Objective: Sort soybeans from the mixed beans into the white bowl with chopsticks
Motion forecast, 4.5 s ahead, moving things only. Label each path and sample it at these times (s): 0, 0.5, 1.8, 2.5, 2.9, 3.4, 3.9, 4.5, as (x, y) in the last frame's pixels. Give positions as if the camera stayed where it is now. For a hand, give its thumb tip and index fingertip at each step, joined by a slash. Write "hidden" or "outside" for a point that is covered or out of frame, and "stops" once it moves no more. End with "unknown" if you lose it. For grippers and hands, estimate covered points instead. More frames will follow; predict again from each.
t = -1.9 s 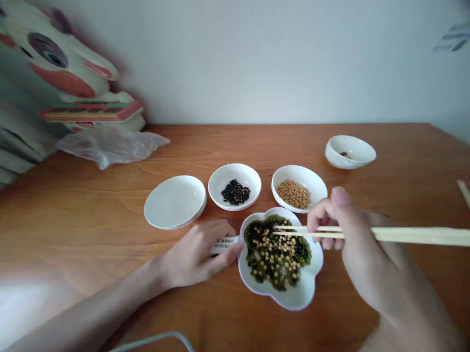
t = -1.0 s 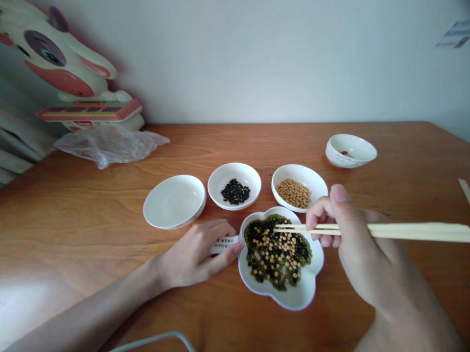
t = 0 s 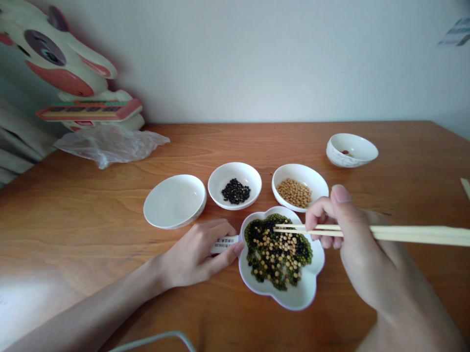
pair of wooden chopsticks: (375, 233) (377, 233) (382, 221) (372, 234) (373, 236) (371, 233) (366, 235) (360, 237)
right hand: (335, 196)/(316, 237) (338, 194)/(318, 239) outside/(365, 215) (330, 197)/(313, 238) (330, 196)/(312, 240) (326, 195)/(309, 237) unknown

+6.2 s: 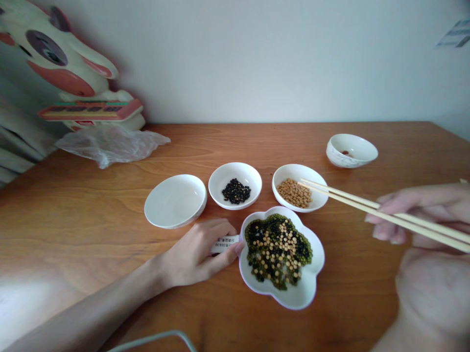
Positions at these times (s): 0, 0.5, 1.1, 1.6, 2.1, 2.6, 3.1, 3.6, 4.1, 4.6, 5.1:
pair of wooden chopsticks: (391, 215) (359, 236) (350, 235) (351, 235) (348, 235) (345, 233) (347, 235) (350, 235) (351, 237) (347, 235) (347, 234)
right hand: outside/(385, 218) (312, 196)/(297, 240) (307, 198)/(294, 237) (306, 198)/(295, 239) (306, 198)/(294, 239) (305, 199)/(294, 238) (306, 198)/(294, 240) (306, 198)/(295, 239) (305, 197)/(293, 239) stops

